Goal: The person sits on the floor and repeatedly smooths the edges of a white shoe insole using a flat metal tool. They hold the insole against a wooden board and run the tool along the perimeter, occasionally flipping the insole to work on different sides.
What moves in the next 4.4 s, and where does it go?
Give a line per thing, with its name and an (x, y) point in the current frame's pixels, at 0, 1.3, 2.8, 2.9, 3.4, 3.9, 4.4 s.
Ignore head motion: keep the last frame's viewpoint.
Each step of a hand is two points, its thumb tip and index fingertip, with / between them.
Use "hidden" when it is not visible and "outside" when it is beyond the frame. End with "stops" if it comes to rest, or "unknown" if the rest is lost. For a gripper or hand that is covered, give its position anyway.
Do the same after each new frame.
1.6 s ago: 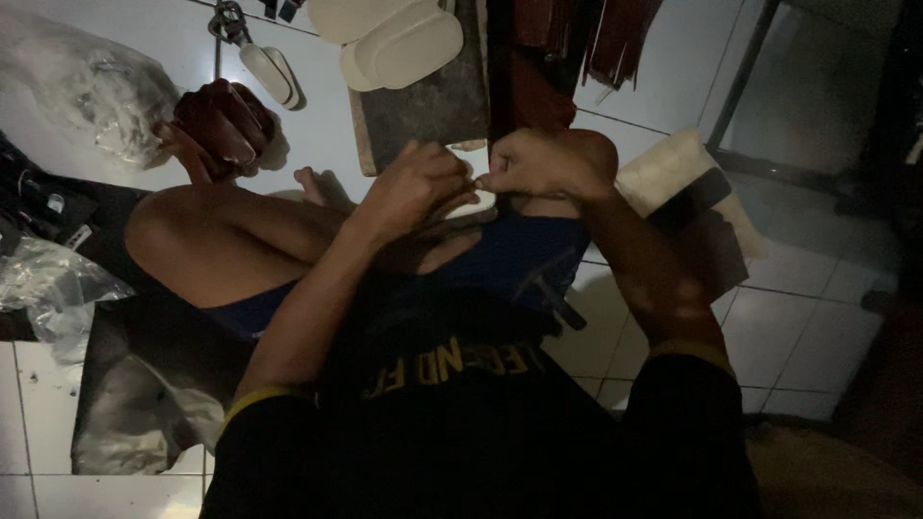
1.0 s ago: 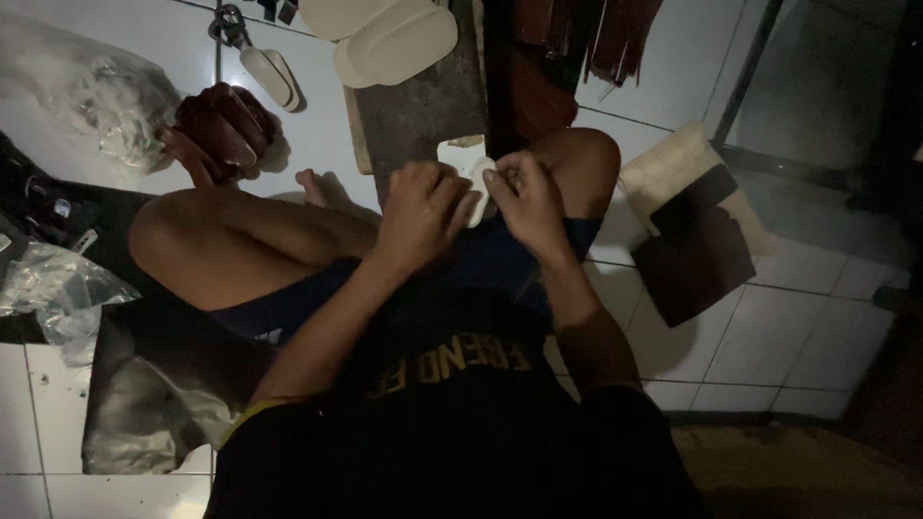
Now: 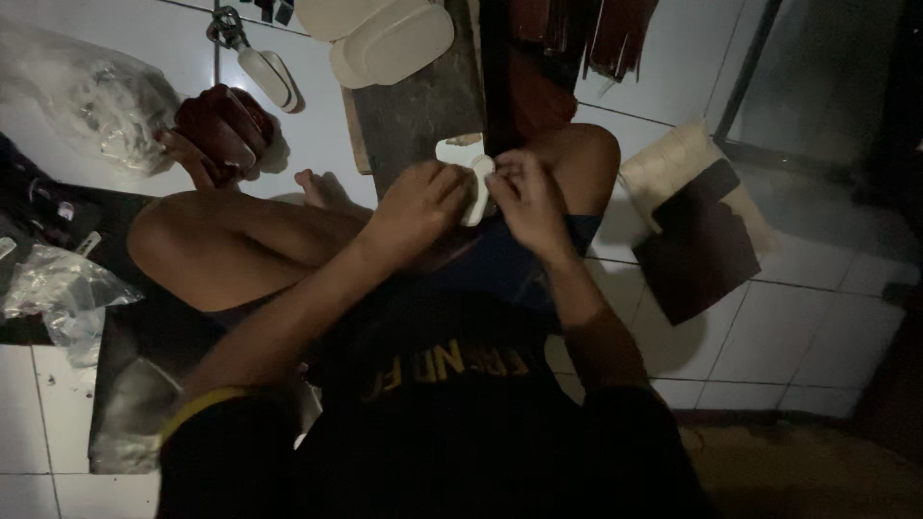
white oval insole: (476, 190) (468, 189) (471, 187) (469, 183) (470, 181) (448, 190) (304, 106)
small dark metal hammer: hidden (502, 186) (511, 179) (533, 163) (535, 169) (561, 250) (550, 291)
left hand: (454, 208)/(468, 185) (469, 219)/(477, 197) (476, 216)/(470, 205) (476, 215)/(466, 207) (470, 216)/(464, 209) (426, 193)/(424, 183) (287, 113)/(285, 98)
right hand: (491, 178)/(499, 161) (496, 194)/(494, 173) (500, 190)/(505, 179) (515, 176)/(515, 166) (516, 186)/(514, 178) (552, 261)/(567, 258) (548, 291)/(567, 298)

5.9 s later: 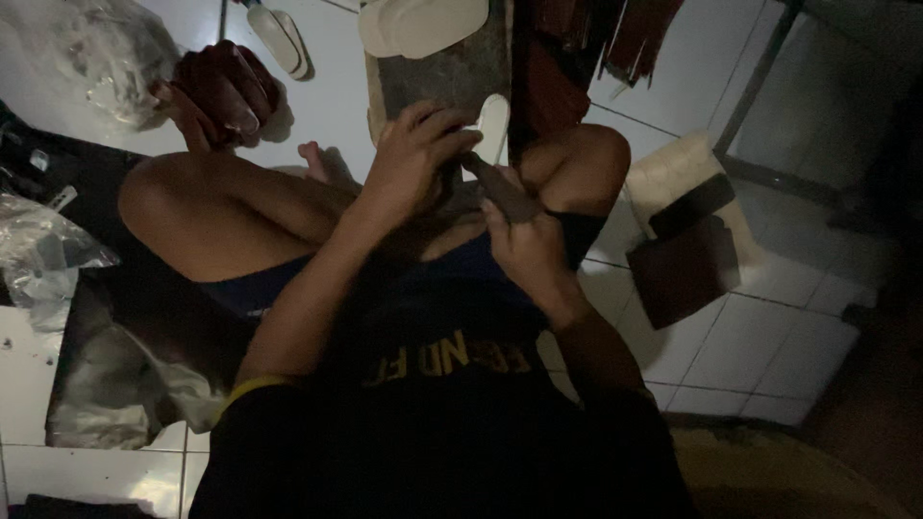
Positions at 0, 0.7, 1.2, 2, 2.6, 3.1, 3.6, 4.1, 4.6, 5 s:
white oval insole: (490, 133) (476, 132) (264, 39) (251, 44) stops
white oval insole: (441, 23) (441, 23) (441, 23) (422, 10) (453, 132) (465, 156) (463, 160) (471, 164) (483, 167) (485, 166)
small dark metal hammer: (502, 193) (533, 276) hidden hidden hidden hidden hidden (534, 277) stops
left hand: (442, 159)/(475, 133) (452, 173)/(463, 136) (262, 77)/(266, 67) (402, 54)/outside (423, 164)/(442, 135) (447, 169)/(459, 127) (451, 173)/(465, 152) (446, 179)/(463, 162) (462, 179)/(476, 156) (462, 179)/(480, 159)
right hand: (487, 203)/(496, 164) (532, 291)/(547, 273) (548, 233)/(554, 216) (532, 226)/(537, 211) (517, 185)/(519, 171) (480, 160)/(481, 133) (488, 167)/(481, 155) (500, 158)/(494, 140) (492, 138)/(486, 144) (496, 137)/(487, 149)

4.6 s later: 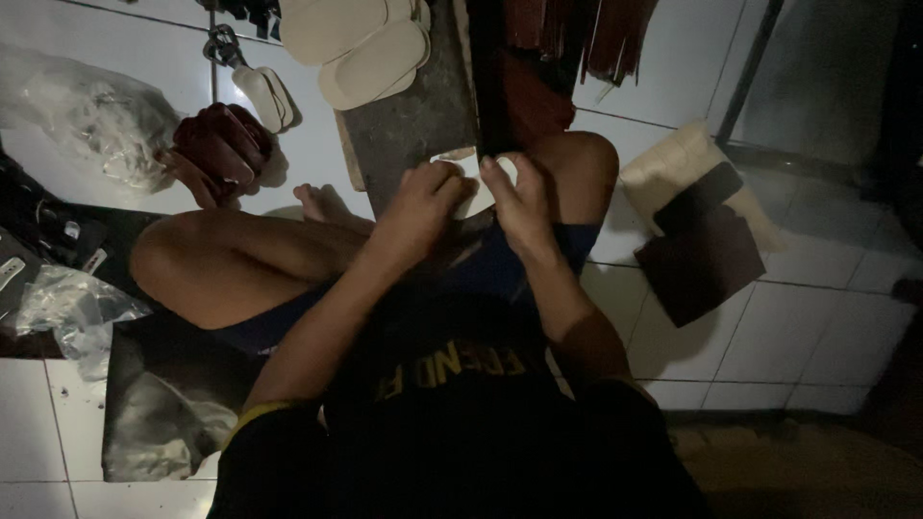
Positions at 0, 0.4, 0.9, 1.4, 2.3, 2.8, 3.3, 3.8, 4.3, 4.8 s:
white oval insole: (480, 187) (482, 186) (484, 191) (483, 199) (491, 204) (491, 206) (493, 208) (492, 210) (488, 214) (485, 216)
right hand: (487, 158)/(482, 164) (492, 156)/(485, 168) (490, 165)/(504, 143) (475, 185)/(486, 184) (486, 184)/(495, 187) (489, 188)/(497, 193) (478, 183)/(485, 187) (484, 183)/(492, 186) stops

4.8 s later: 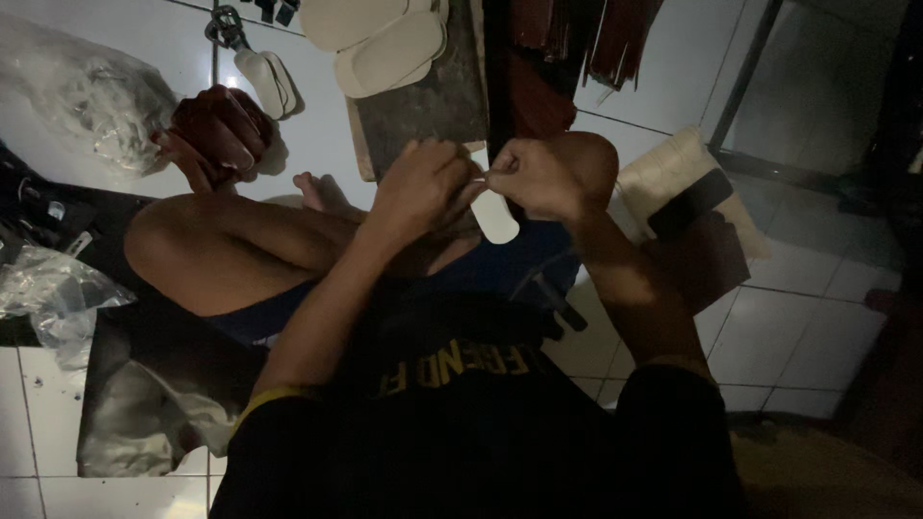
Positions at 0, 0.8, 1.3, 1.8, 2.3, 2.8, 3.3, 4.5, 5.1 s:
white oval insole: (490, 208) (485, 207) (482, 208) (476, 210) (472, 212) (467, 211) (464, 208) (463, 202) (467, 199)

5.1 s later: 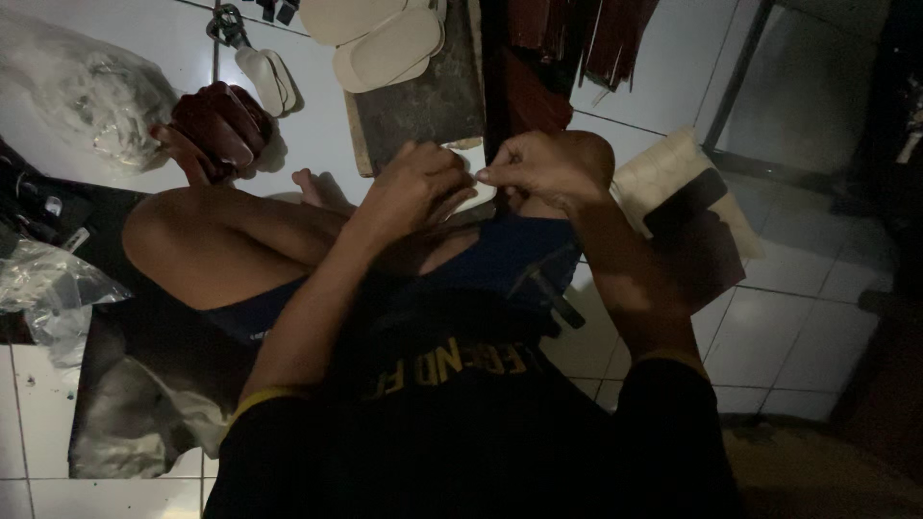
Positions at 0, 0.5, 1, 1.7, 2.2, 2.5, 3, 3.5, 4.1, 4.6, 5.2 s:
white oval insole: (466, 198) (475, 188) (480, 190) (487, 187) (500, 175) (485, 182) (476, 184) stops
small dark metal hammer: (542, 280) (542, 280) (542, 280) (542, 280) (542, 280) (547, 271) (551, 207) (506, 184) (510, 177) (532, 171) (537, 180)
left hand: (470, 194)/(464, 183) (474, 189)/(467, 177) (473, 189)/(477, 175) (475, 208)/(490, 176) (475, 182)/(487, 168) (449, 208)/(467, 181) (467, 208)/(466, 185) (462, 207)/(466, 185) (463, 217)/(459, 205) stops
right hand: (480, 175)/(493, 180) (502, 155)/(496, 166) (493, 152)/(493, 169) (500, 150)/(494, 169) (517, 144)/(505, 153) (547, 266)/(564, 264) (536, 228)/(536, 217) (494, 200)/(499, 192) (506, 187)/(512, 173) (508, 180)/(504, 173) (516, 190)/(516, 194)

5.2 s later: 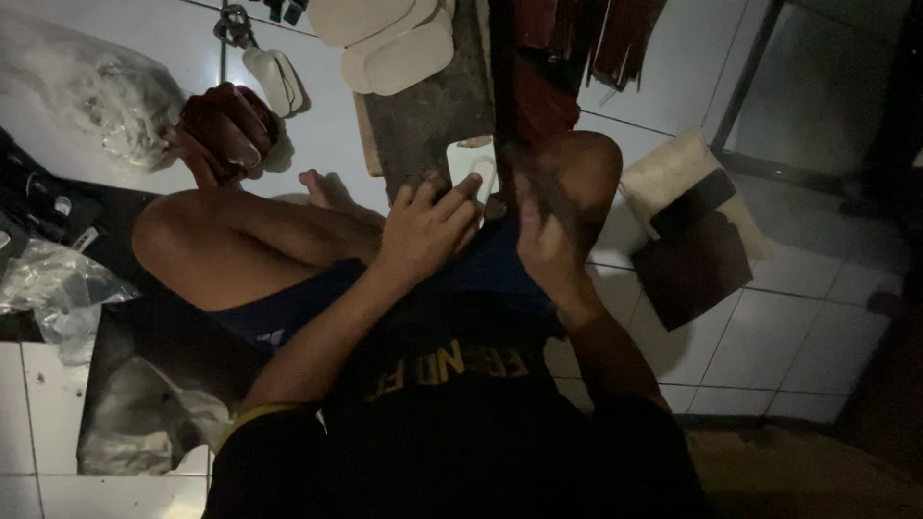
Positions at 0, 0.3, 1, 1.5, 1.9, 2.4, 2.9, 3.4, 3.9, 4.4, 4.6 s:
white oval insole: (480, 186) (481, 186) (489, 182) (495, 195) (500, 193) (499, 196) stops
small dark metal hammer: (541, 182) (556, 221) (542, 283) stops
left hand: (470, 217)/(466, 203) (462, 213)/(467, 198) (475, 185)/(480, 169) (483, 192)/(480, 170) (484, 193)/(481, 169) (482, 192)/(478, 169) stops
right hand: (520, 191)/(520, 194) (540, 231)/(549, 216) (498, 176)/(503, 169) (492, 177)/(504, 180) (492, 173)/(502, 178) (493, 175)/(501, 178) (496, 179)/(509, 183) (493, 177)/(502, 181) (491, 172)/(496, 177) (490, 173)/(497, 178) (491, 183)/(504, 182)

